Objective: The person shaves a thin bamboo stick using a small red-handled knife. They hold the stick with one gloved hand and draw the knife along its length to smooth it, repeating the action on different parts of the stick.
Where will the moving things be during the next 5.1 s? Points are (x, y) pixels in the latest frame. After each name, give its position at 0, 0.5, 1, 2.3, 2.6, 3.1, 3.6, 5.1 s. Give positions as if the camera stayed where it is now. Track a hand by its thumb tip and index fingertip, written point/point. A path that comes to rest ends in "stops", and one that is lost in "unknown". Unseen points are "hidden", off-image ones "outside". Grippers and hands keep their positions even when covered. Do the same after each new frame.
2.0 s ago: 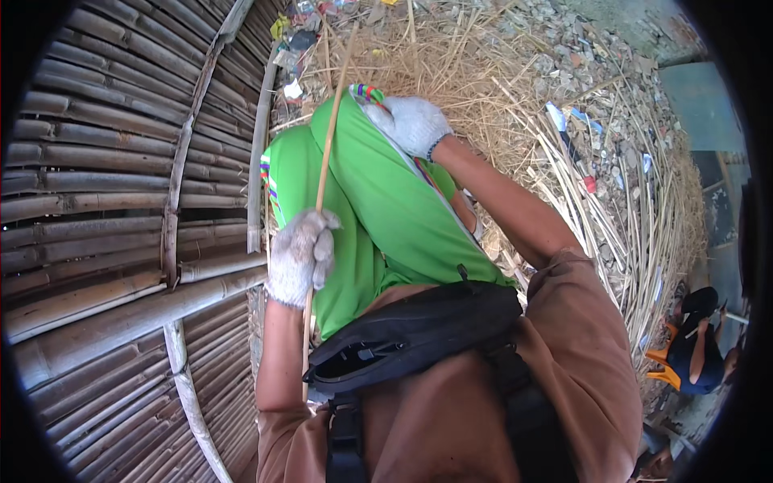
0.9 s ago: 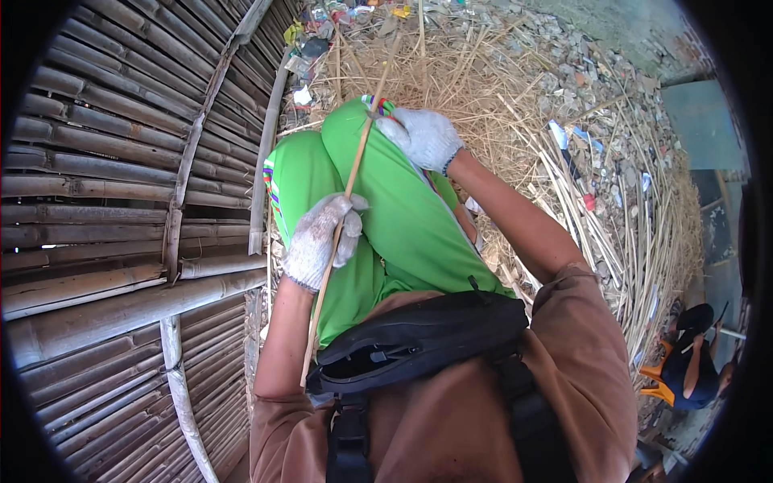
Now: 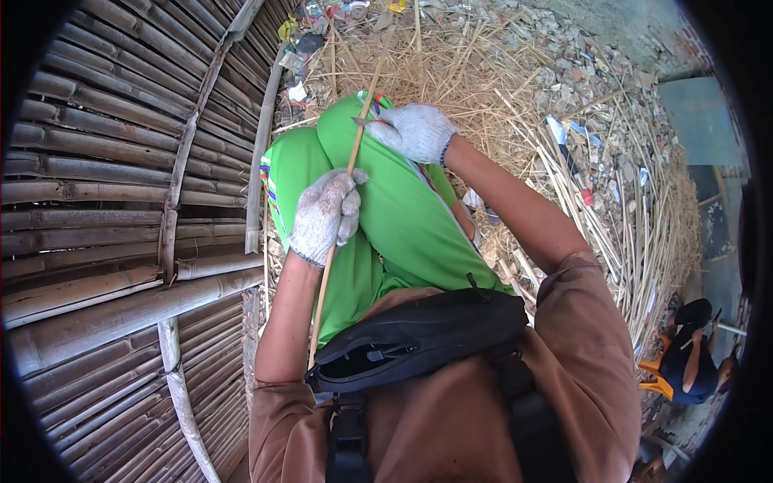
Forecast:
thin bamboo stick: (342, 199) (339, 211) (326, 226) (323, 231) (328, 212) (316, 261) (296, 290) (318, 261)
small red-handled knife: (374, 122) (379, 122) (375, 120) (373, 117) (374, 117) (374, 119) (373, 118) (382, 81)
left hand: (347, 176)/(363, 180) (337, 193)/(358, 197) (320, 224)/(341, 225) (310, 258)/(332, 259) (320, 208)/(340, 207) (294, 308)/(311, 310) (275, 356)/(292, 360) (307, 294)/(326, 299)
right hand: (368, 130)/(384, 130) (373, 130)/(391, 132) (368, 129)/(385, 129) (366, 123)/(387, 129) (366, 125)/(388, 130) (362, 126)/(386, 132) (362, 126)/(388, 129) (372, 89)/(392, 90)

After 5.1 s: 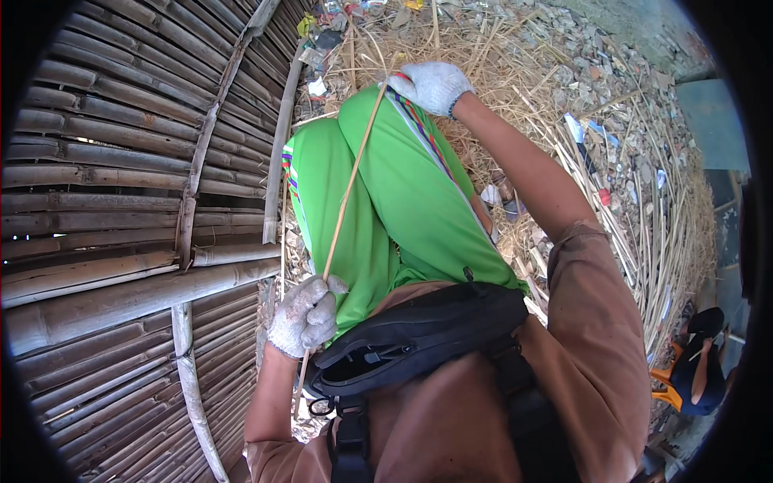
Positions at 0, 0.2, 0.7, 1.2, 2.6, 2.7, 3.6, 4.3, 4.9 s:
thin bamboo stick: (332, 250) (340, 250) (349, 194) (339, 205) (330, 215) (324, 232) (337, 188) (315, 264) (325, 201)
small red-handled knife: (397, 76) (395, 84) (390, 108) (393, 107) (391, 105) stops
left hand: (320, 282)/(339, 288) (320, 303)/(338, 307) (346, 198)/(364, 212) (337, 202)/(353, 216) (334, 203)/(347, 217) (322, 231)/(337, 244) (342, 175)/(355, 189) (305, 288)/(321, 299) (334, 189)/(343, 206)
right hand: (388, 83)/(408, 85) (458, 28)/(473, 39) (380, 116)/(405, 118) (378, 113)/(404, 119) stops

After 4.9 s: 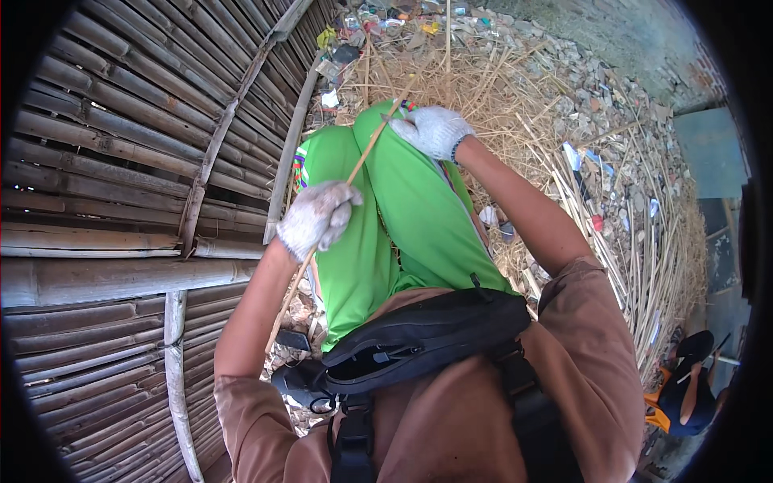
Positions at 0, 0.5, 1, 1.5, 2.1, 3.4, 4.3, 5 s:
thin bamboo stick: (339, 200) (333, 215) (313, 277) (341, 196) (318, 247) (325, 226) (343, 189) (308, 254)
left hand: (349, 190)/(356, 208) (337, 207)/(347, 225) (296, 322)/(308, 334) (350, 183)/(357, 200) (308, 260)/(321, 277) (333, 220)/(337, 237) (355, 182)/(353, 201) (307, 266)/(304, 268)

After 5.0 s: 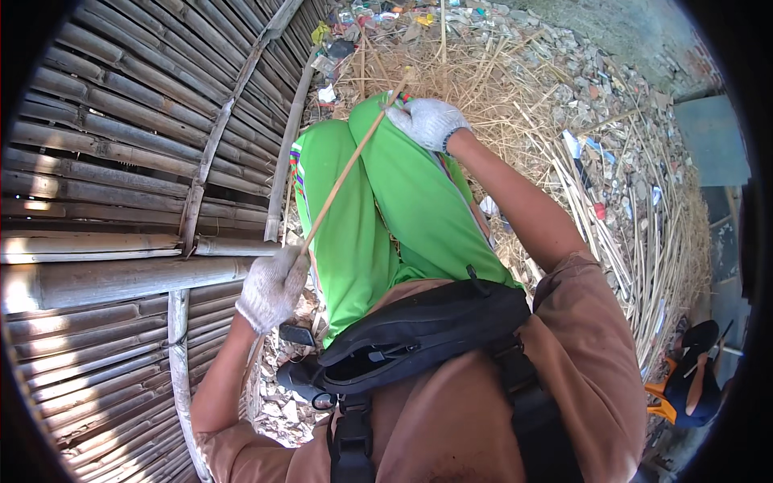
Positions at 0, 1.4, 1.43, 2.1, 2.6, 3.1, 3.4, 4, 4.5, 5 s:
thin bamboo stick: (304, 249) (307, 218) (306, 220) (289, 278) (331, 182) (302, 236) (288, 272) (327, 239) (340, 170) (331, 181)
left hand: (303, 260)/(301, 262) (313, 226)/(304, 221) (311, 230)/(302, 226) (273, 329)/(270, 325) (340, 181)/(328, 185) (303, 248)/(296, 248) (272, 316)/(271, 311) (322, 245)/(337, 255) (372, 127)/(368, 143) (359, 147)/(355, 165)

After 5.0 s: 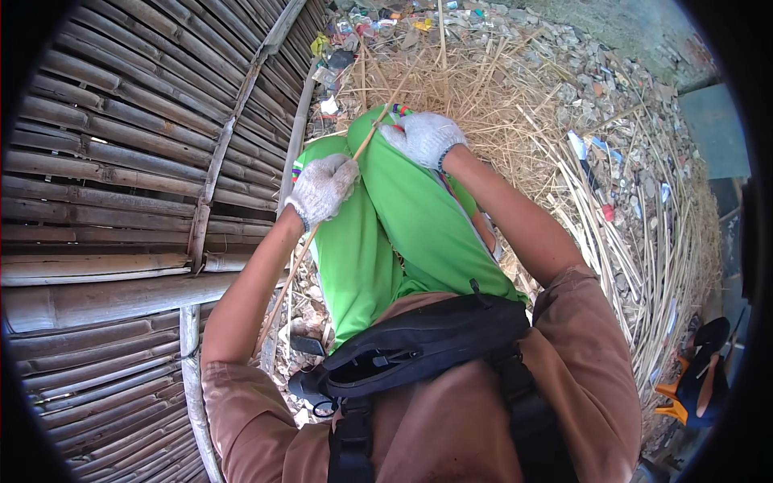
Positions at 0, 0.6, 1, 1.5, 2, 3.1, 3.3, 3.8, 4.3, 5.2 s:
thin bamboo stick: (331, 199) (319, 243) (324, 241) (337, 200) (321, 245) (338, 203) (322, 232) (320, 271) (345, 178) (302, 278)
left hand: (356, 164)/(354, 182) (320, 248)/(317, 253) (332, 240)/(329, 244) (357, 174)/(350, 181) (327, 249)/(321, 249) (358, 176)/(358, 194) (334, 223)/(328, 233) (316, 289)/(311, 293) (368, 153)/(356, 156) (296, 299)/(290, 301)

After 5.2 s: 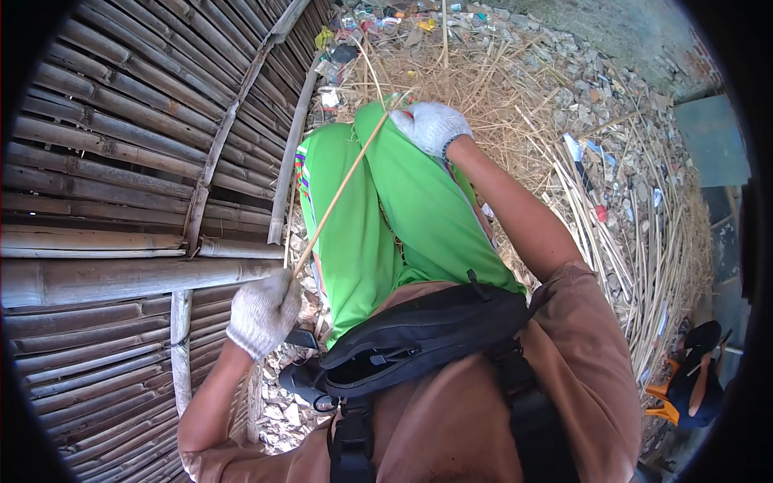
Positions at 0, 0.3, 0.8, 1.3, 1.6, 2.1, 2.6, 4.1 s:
thin bamboo stick: (303, 260) (314, 243) (343, 184) (318, 233) (316, 257) (345, 177) (321, 219) (304, 238)
left hand: (296, 281)/(289, 283) (321, 247)/(316, 253) (373, 142)/(372, 160) (321, 235)/(322, 254) (309, 285)/(311, 296) (375, 136)/(372, 154) (335, 207)/(329, 224) (304, 249)/(296, 251)

